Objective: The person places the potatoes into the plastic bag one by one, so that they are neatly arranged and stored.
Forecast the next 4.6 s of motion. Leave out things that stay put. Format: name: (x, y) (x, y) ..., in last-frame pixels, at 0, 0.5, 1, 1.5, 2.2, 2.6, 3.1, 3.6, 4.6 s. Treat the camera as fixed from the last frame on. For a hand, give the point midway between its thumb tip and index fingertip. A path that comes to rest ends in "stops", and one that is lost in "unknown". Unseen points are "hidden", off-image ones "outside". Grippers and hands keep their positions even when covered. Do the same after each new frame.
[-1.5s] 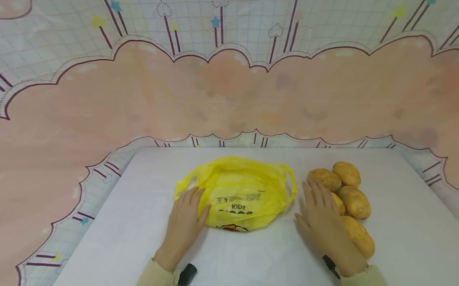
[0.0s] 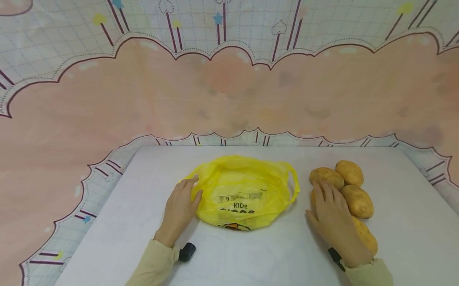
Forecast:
golden yellow potato: (329, 202) (329, 202) (328, 201) (327, 200) (324, 197) (321, 192) (318, 186) (311, 183) (288, 177)
right hand: (306, 197) (314, 196) (313, 198) (312, 197) (309, 192) (306, 188) (305, 184) (299, 181) (278, 176)

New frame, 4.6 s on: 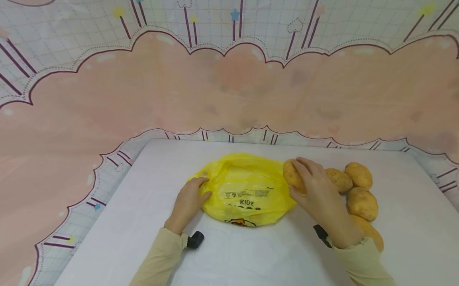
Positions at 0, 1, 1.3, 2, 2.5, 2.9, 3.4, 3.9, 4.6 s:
golden yellow potato: (297, 176) (272, 172) (267, 173) (253, 174) (245, 175) (241, 174) stops
right hand: (287, 174) (261, 170) (256, 172) (243, 173) (234, 174) (232, 172) (230, 172) stops

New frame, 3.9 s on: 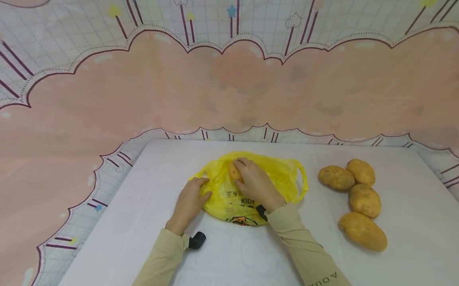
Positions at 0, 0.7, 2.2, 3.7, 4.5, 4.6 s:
right hand: (229, 171) (227, 170) (225, 168) (248, 170) (263, 169) (265, 169)

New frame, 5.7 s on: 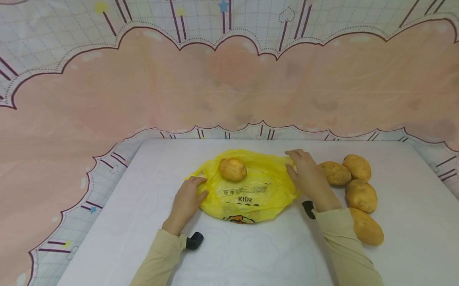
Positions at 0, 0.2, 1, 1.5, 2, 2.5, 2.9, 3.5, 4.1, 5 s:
darker brownish potato: (334, 174) (334, 174) (334, 174) (334, 174) (334, 174) (334, 174) (333, 174) (331, 168) (324, 164) (311, 158)
right hand: (281, 159) (284, 159) (297, 163) (303, 166) (311, 165) (315, 167) (318, 169) (314, 165) (309, 162) (300, 155)

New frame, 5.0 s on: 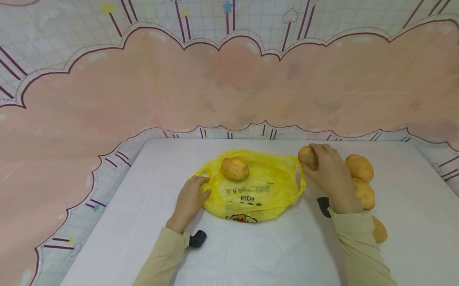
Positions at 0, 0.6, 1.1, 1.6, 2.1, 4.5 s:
darker brownish potato: (313, 158) (308, 154) (301, 153) (294, 152) (288, 153) (264, 170)
right hand: (302, 155) (298, 151) (292, 151) (285, 149) (278, 151) (252, 169)

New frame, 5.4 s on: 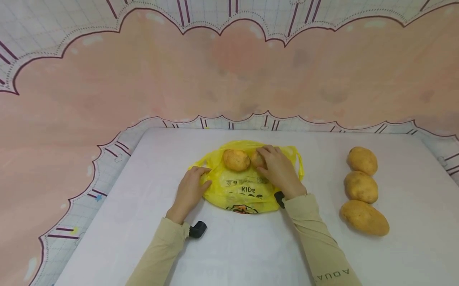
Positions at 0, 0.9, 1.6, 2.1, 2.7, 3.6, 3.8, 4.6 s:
right hand: (252, 159) (254, 155) (268, 161) (278, 164) (290, 168) (306, 175) (309, 178) (325, 190)

